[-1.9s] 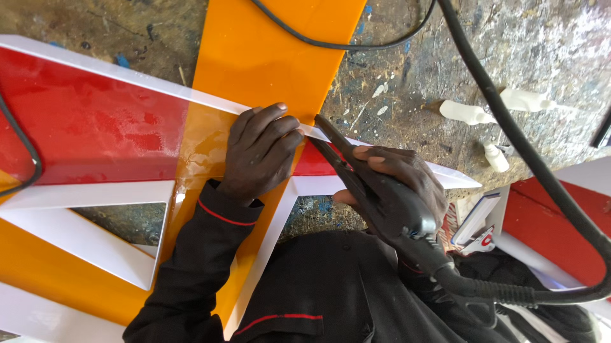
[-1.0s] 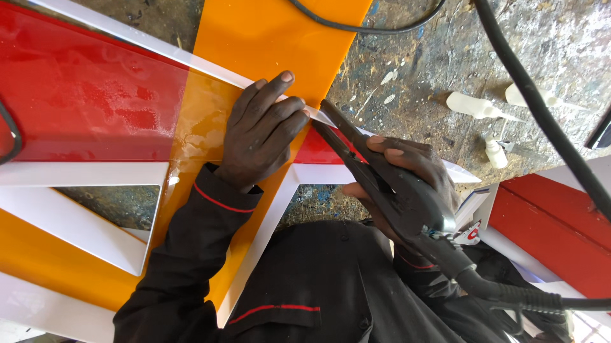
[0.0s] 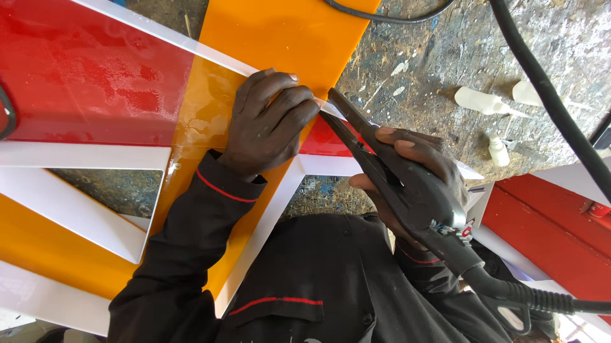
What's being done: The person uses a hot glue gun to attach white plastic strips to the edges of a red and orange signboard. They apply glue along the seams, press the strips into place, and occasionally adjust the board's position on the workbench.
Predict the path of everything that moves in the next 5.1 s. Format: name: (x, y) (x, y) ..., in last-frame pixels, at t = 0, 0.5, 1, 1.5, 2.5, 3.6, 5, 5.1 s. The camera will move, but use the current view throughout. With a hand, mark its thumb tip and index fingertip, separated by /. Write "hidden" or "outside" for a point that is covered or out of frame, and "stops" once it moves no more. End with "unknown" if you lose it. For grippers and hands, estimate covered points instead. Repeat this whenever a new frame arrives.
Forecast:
black corded flat iron heating tool: (415, 193) (417, 190) (407, 188) (406, 190) (401, 182) (405, 173) (401, 155) (397, 152)
left hand: (296, 107)/(313, 111) (297, 109)/(315, 109) (297, 107)/(314, 110) (299, 109)/(313, 112) (303, 110)/(314, 114) (302, 109)/(315, 112) (311, 93)/(321, 96) (311, 93)/(321, 96)
right hand: (352, 177)/(399, 153) (355, 176)/(403, 145) (347, 174)/(386, 153) (344, 178)/(400, 146) (349, 180)/(396, 144) (345, 176)/(395, 134) (355, 154)/(357, 145) (354, 149)/(357, 137)

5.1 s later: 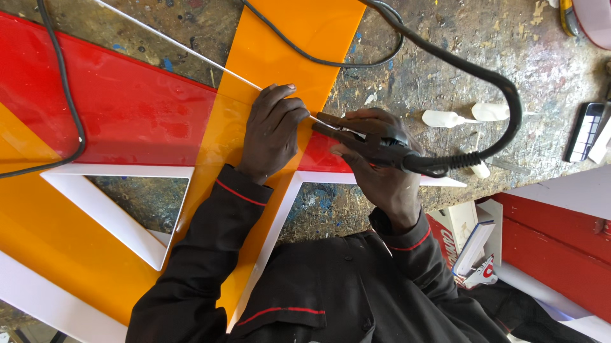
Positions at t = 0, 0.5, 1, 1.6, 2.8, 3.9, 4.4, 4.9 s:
black corded flat iron heating tool: (368, 146) (365, 137) (369, 127) (366, 123) (364, 124) (368, 126) (369, 125) (371, 138)
left hand: (302, 114)/(309, 116) (300, 115)/(309, 117) (296, 128)/(318, 123) (297, 123)/(311, 125) (297, 119)/(306, 125) (295, 119)/(304, 123) (279, 125)/(300, 129) (292, 119)/(302, 124)
right hand: (336, 147)/(337, 138) (335, 144)/(336, 136) (328, 148)/(357, 125) (329, 144)/(355, 134) (328, 142)/(358, 125) (330, 145)/(358, 125) (327, 147)/(356, 123) (326, 160)/(353, 130)

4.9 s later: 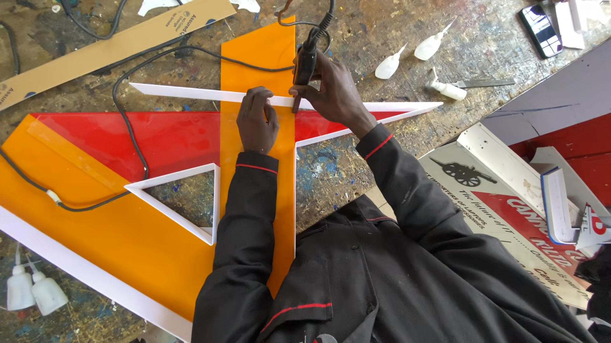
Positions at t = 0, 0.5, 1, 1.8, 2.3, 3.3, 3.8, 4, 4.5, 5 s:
left hand: (269, 101)/(273, 96) (263, 100)/(269, 93) (266, 101)/(272, 96) (256, 99)/(262, 95) (256, 98)/(262, 93) (258, 100)/(266, 96) (258, 101)/(266, 97) (259, 98)/(265, 97) (256, 103)/(256, 89) (254, 102)/(258, 91)

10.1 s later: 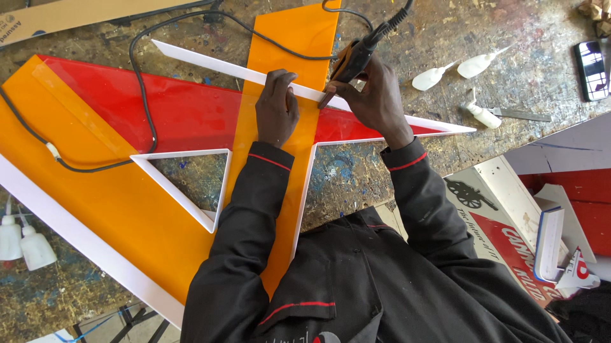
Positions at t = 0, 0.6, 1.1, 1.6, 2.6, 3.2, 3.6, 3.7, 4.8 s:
left hand: (289, 90)/(297, 78) (288, 90)/(297, 79) (287, 90)/(294, 80) (286, 89)/(292, 79) (285, 90)/(291, 78) (286, 90)/(292, 78) (286, 91)/(293, 79) (287, 90)/(293, 79) (276, 94)/(282, 74)

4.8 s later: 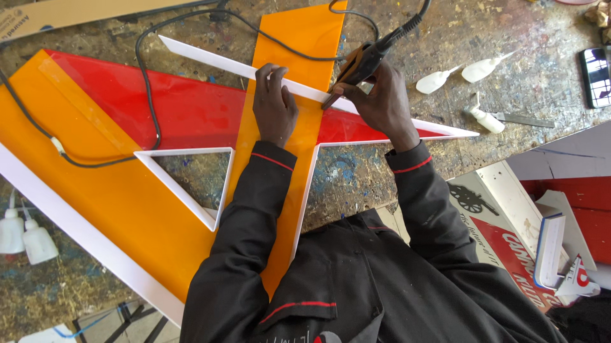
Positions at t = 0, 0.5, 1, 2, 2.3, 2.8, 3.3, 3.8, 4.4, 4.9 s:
left hand: (280, 93)/(287, 74) (285, 87)/(293, 77) (288, 88)/(296, 76) (294, 91)/(299, 75) (295, 91)/(300, 74) (292, 87)/(298, 74) (299, 92)/(302, 75) (305, 94)/(306, 79) (306, 96)/(308, 79) (305, 94)/(305, 70)

